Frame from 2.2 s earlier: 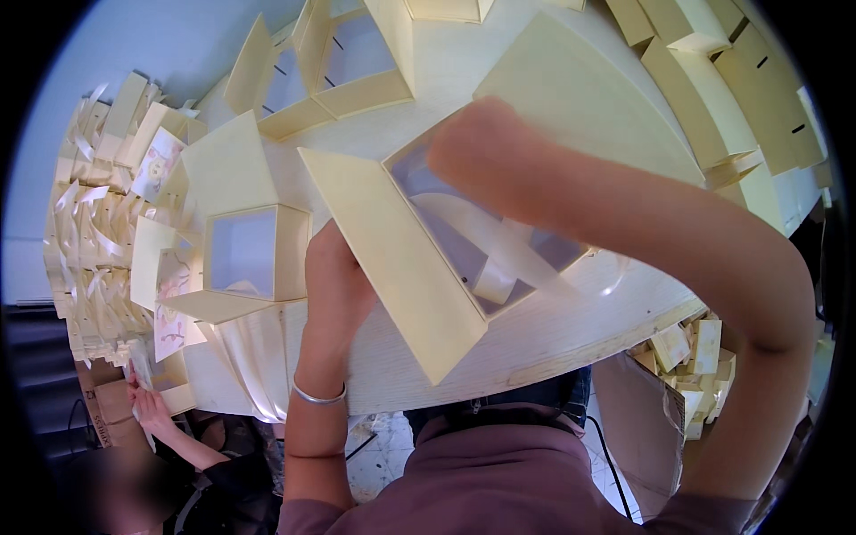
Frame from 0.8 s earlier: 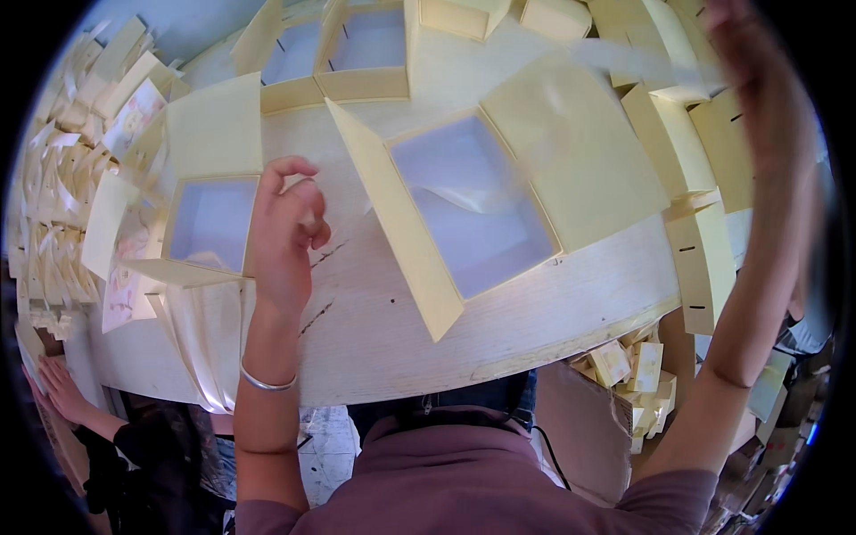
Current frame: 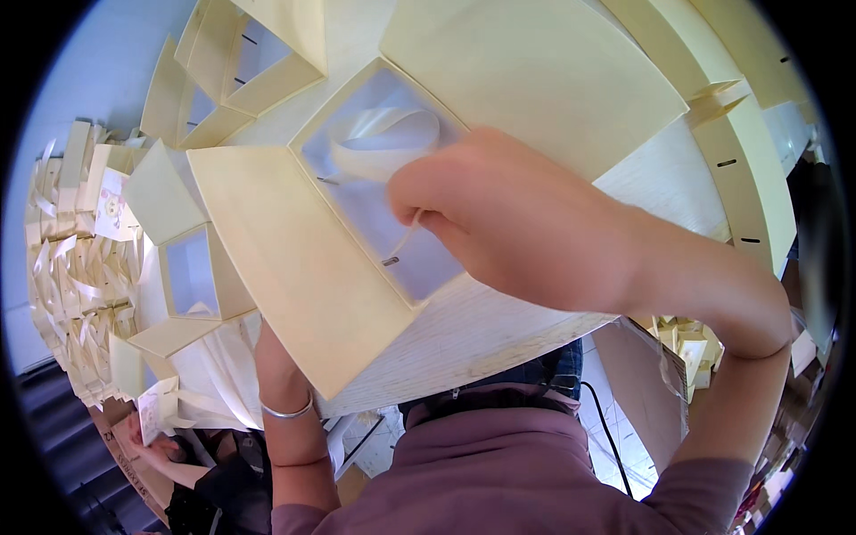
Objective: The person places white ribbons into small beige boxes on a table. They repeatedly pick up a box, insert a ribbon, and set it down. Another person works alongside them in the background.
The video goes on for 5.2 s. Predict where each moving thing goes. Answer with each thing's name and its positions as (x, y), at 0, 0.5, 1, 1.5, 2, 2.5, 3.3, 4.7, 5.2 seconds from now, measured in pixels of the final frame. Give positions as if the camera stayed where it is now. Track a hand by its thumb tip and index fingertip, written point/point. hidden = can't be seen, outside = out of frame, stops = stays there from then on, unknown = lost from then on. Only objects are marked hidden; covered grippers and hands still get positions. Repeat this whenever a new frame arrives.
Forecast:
beige gift box with open flaps: (381, 181) (380, 180) (378, 174) (370, 185) (355, 260) (169, 266) (162, 269) stops
white satin ribbon: (381, 144) (386, 147) (384, 141) (368, 168) (321, 397) (249, 360) (224, 353) stops
beige gift box with printed lid: hidden hidden hidden outside outside outside outside (405, 181) (388, 206)
left hand: (352, 289)/(334, 255) (352, 299)/(335, 268) (353, 306)/(335, 274) (251, 318)/(256, 325) (269, 475)/(279, 475) (294, 443)/(293, 445) unknown
right hand: (433, 217)/(427, 223) (434, 227)/(439, 232) (416, 232)/(431, 230) (441, 316)/(449, 280) (461, 348)/(487, 290) (237, 293)/(190, 259) outside (426, 113)/(414, 86) (446, 257)/(431, 140)

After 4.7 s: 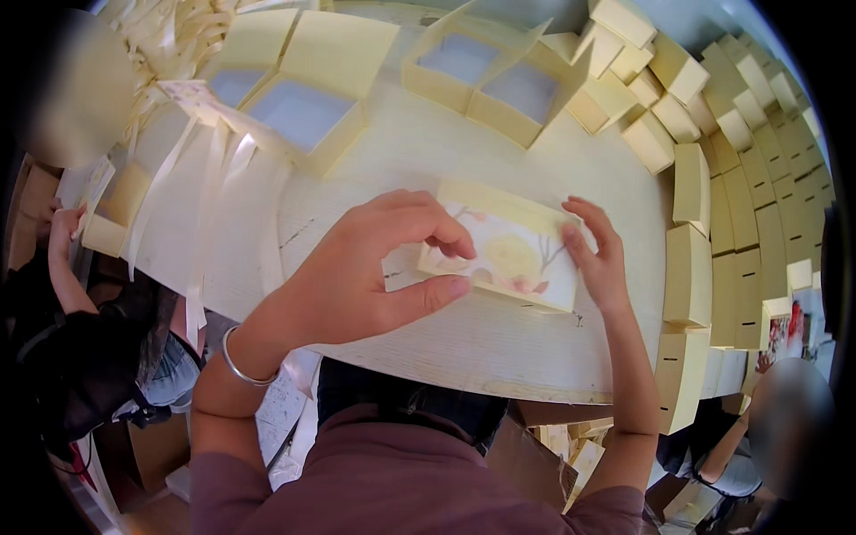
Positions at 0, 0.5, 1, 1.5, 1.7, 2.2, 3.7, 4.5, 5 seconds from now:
beige gift box with printed lid: (506, 247) (505, 255) (503, 254) (549, 193) (564, 182) (558, 178) (485, 268) (502, 269) (493, 266)
white satin ribbon: hidden hidden hidden hidden hidden hidden (485, 267) (640, 307) (617, 314)
left hand: (448, 300)/(460, 257) (439, 281)/(487, 209) (435, 228)/(437, 171) (457, 210)/(449, 168) (492, 201)/(498, 216) (523, 215)/(519, 226) (415, 225)/(424, 216) (448, 213)/(453, 196) (448, 209)/(454, 200)
right hand: (567, 230)/(567, 210) (527, 308)/(559, 245) (461, 363)/(459, 260) (505, 207)/(510, 165) (492, 222)/(490, 185) (577, 194)/(599, 144) (563, 248)/(558, 222) unknown

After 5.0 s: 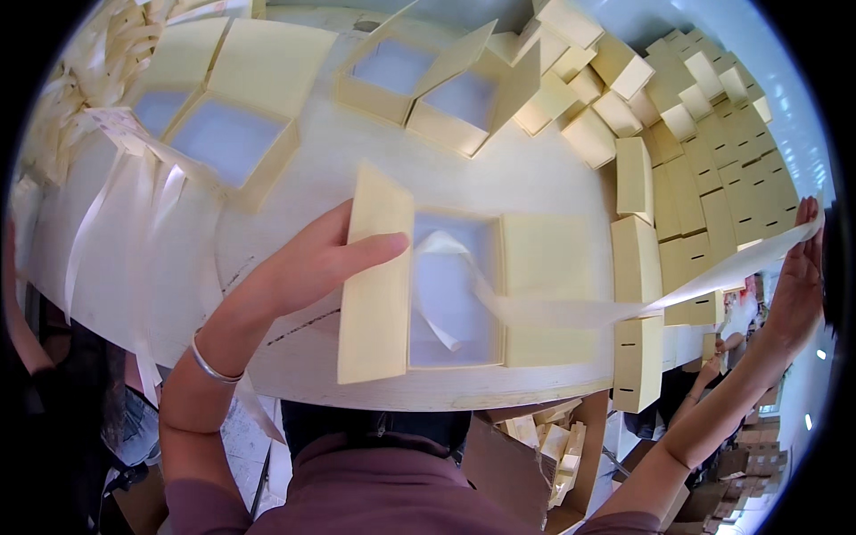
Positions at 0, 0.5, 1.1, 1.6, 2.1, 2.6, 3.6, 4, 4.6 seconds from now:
beige gift box with printed lid: (455, 289) (471, 288) (466, 292) (469, 288) (470, 289) (451, 296) (444, 290) (444, 290) (433, 290)
white satin ribbon: (575, 313) (564, 295) (549, 274) (546, 273) (548, 273) (541, 260) (522, 263) (431, 271) (434, 243)
left hand: (405, 238)/(406, 223) (392, 236)/(392, 224) (373, 234)/(378, 226) (369, 234)/(374, 230) (362, 228)/(370, 224) (388, 266)/(384, 244) (311, 236)/(315, 238) (362, 330)/(359, 297) (371, 372)/(371, 337)

